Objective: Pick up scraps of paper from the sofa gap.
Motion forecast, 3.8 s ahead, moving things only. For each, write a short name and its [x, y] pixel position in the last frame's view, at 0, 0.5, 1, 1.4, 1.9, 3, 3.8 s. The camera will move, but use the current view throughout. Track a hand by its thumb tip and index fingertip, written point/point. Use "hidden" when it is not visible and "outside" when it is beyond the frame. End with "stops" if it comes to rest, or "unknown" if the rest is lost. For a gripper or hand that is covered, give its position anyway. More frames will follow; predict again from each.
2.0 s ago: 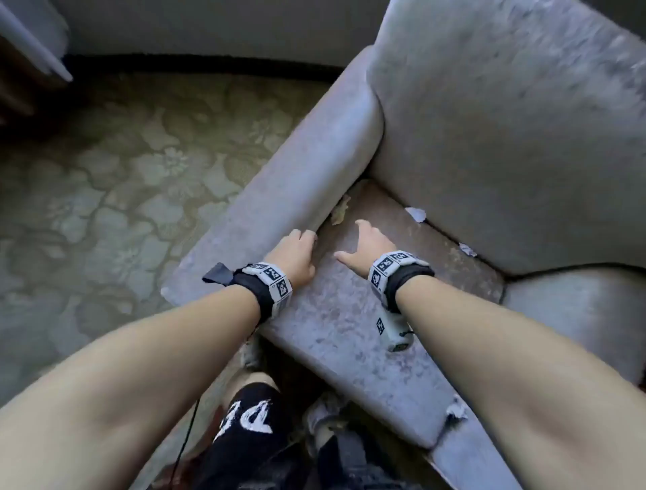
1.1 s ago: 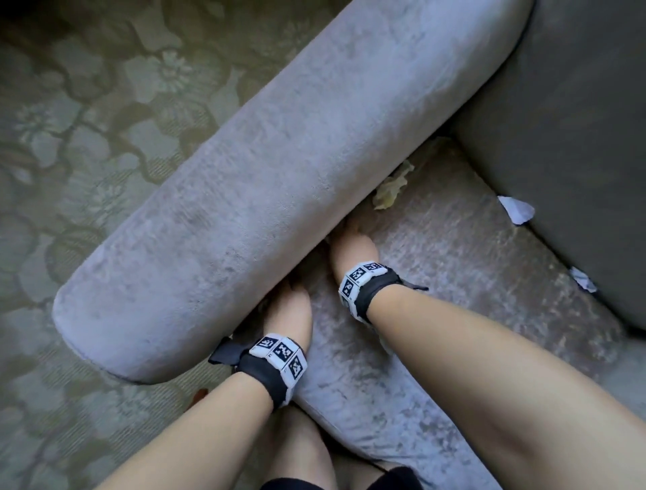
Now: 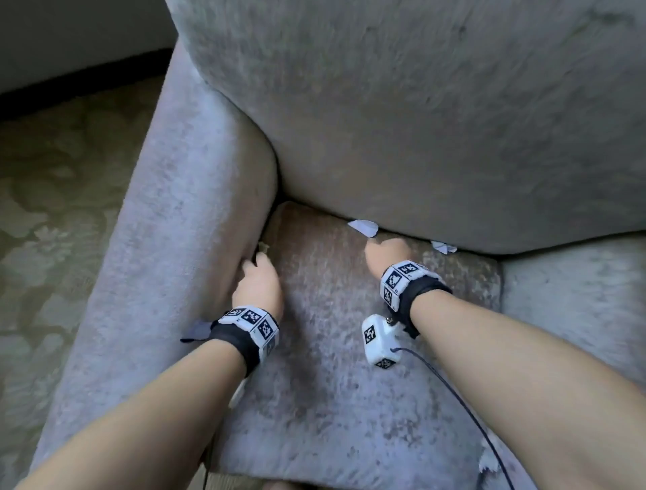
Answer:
flat white paper scrap: [363, 228] [364, 223] [382, 243] [476, 301] hidden hidden hidden
large crumpled white paper scrap: [490, 460] [490, 460] [490, 460] [490, 460] [490, 460] [492, 365] [499, 449]
left hand: [270, 280]/[263, 259] [270, 282]/[266, 255] [279, 286]/[276, 283] [395, 263]/[368, 269] [463, 255]/[449, 254] [446, 243]/[432, 246] [531, 388]/[503, 389]
right hand: [379, 241]/[378, 258] [346, 213]/[365, 230] [384, 248]/[371, 245] [474, 308]/[463, 303] [539, 382]/[527, 381] [511, 361]/[494, 364] outside/[512, 476]

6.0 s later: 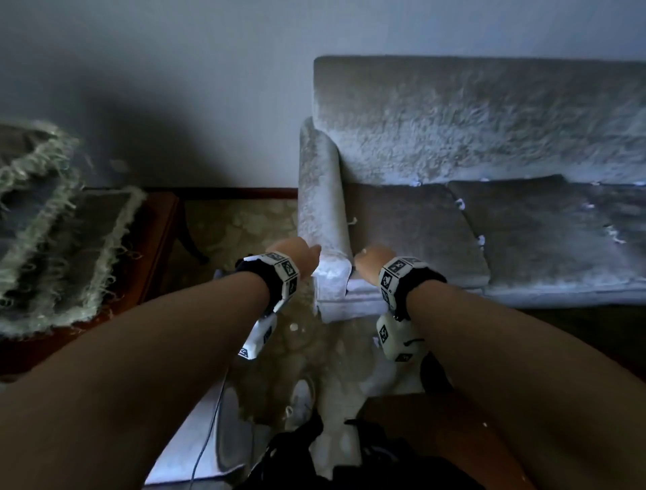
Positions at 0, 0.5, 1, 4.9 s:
right hand: [361, 257]/[364, 260] [389, 164]/[391, 174] [393, 146]/[391, 152] [377, 185]/[378, 189]

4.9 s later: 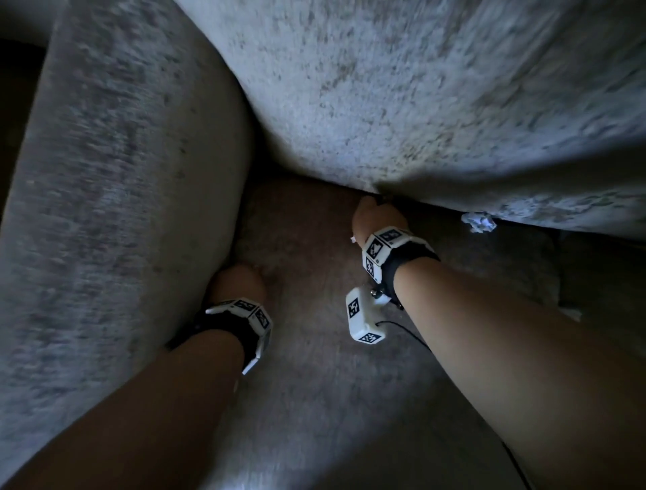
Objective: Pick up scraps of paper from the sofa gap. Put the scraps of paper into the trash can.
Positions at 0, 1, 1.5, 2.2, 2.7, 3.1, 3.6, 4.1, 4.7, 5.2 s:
crumpled white paper ball: [478, 221] [478, 221] [478, 221] [473, 218] [469, 216] [538, 315] outside outside outside outside
folded white paper scrap: [570, 314] [570, 314] [570, 314] [556, 314] [584, 321] [610, 410] outside outside outside outside
left hand: [252, 278]/[247, 283] [327, 291]/[306, 299] [489, 267]/[449, 297] [507, 220]/[472, 225] [482, 230]/[460, 223] [556, 329]/[523, 320] outside outside outside outside
right hand: [369, 208]/[372, 209] [442, 317]/[441, 293] [590, 344]/[585, 333] [542, 347]/[544, 334] [568, 327]/[564, 336] [617, 408]/[603, 404] outside outside outside outside

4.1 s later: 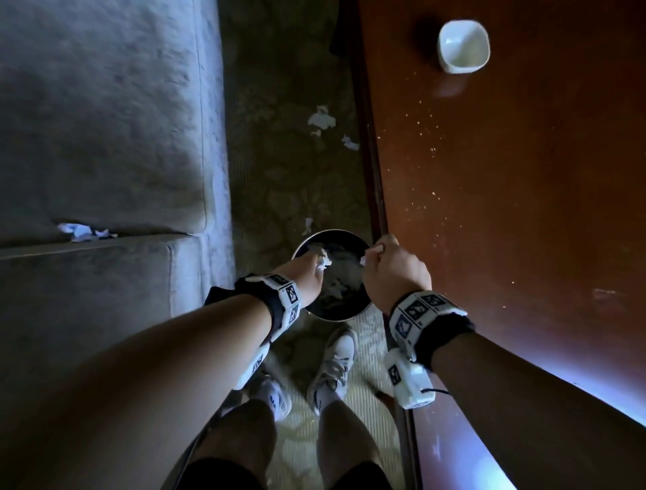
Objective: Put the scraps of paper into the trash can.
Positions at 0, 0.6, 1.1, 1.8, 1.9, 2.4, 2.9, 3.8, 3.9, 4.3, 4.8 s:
crumpled white paper ball: [323, 261] [334, 271] [341, 272] [328, 277] [326, 270] hidden hidden hidden hidden hidden hidden
folded white paper scrap: [364, 260] [382, 267] [382, 268] [379, 269] [375, 268] [379, 260] [354, 260] [345, 262] [347, 260] [341, 265] hidden
left hand: [321, 266]/[319, 260] [341, 285]/[330, 269] [336, 271]/[337, 263] [326, 262]/[329, 253] [321, 266]/[331, 251] [339, 258]/[345, 247] [355, 240]/[366, 248] [346, 256]/[358, 256] [340, 256]/[352, 257] [322, 255]/[328, 255] [364, 257]/[362, 266]
right hand: [373, 245]/[374, 250] [392, 255]/[391, 257] [391, 261]/[388, 261] [386, 259]/[385, 261] [382, 258]/[382, 260] [376, 255]/[376, 257] [344, 268]/[353, 250] [360, 255]/[362, 247] [360, 253]/[363, 245] [353, 256]/[356, 251] [327, 272]/[352, 256]

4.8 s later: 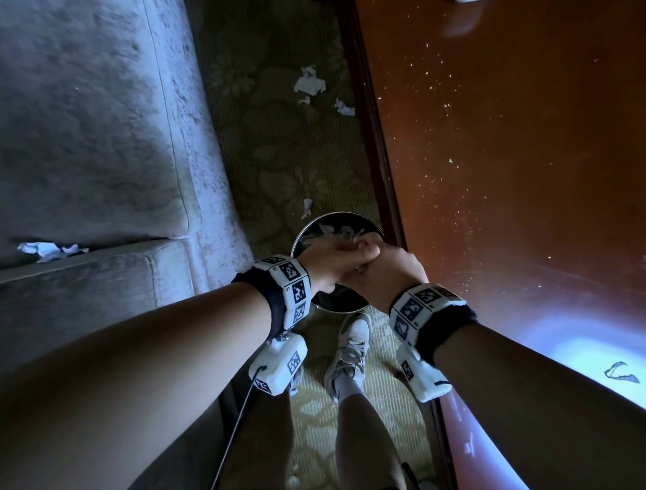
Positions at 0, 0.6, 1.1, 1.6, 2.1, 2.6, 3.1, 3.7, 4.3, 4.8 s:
left hand: [374, 249]/[371, 258] [319, 242]/[328, 235] [380, 252]/[373, 256] [346, 262]/[338, 268] [328, 248]/[329, 247] [360, 250]/[352, 260] [322, 231]/[339, 238] [328, 232]/[331, 242] [327, 232]/[329, 241] [323, 242]/[325, 253]
right hand: [332, 271]/[359, 246] [366, 245]/[370, 249] [363, 237]/[369, 254] [375, 219]/[367, 254] [369, 249]/[360, 247] [342, 267]/[355, 239] [369, 234]/[363, 259] [362, 265]/[358, 251] [349, 254]/[360, 250] [367, 268]/[359, 259]

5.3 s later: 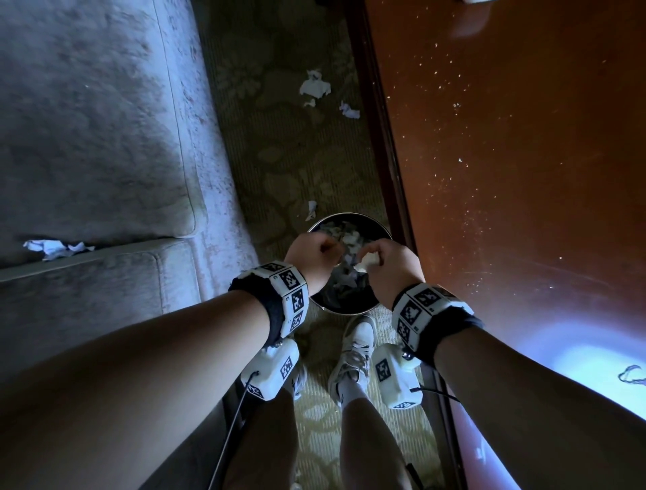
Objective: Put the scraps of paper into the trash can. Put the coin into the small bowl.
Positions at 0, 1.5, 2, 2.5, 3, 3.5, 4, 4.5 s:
silver coins: hidden [309, 234] hidden hidden hidden outside outside outside
left hand: [341, 244]/[341, 253] [293, 184]/[311, 202] [289, 133]/[310, 154] [383, 34]/[389, 90] outside/[437, 12] outside outside [149, 105]/[162, 104]
right hand: [374, 265]/[359, 254] [312, 228]/[305, 223] [303, 184]/[309, 175] [390, 130]/[391, 122] outside outside outside [145, 36]/[169, 62]

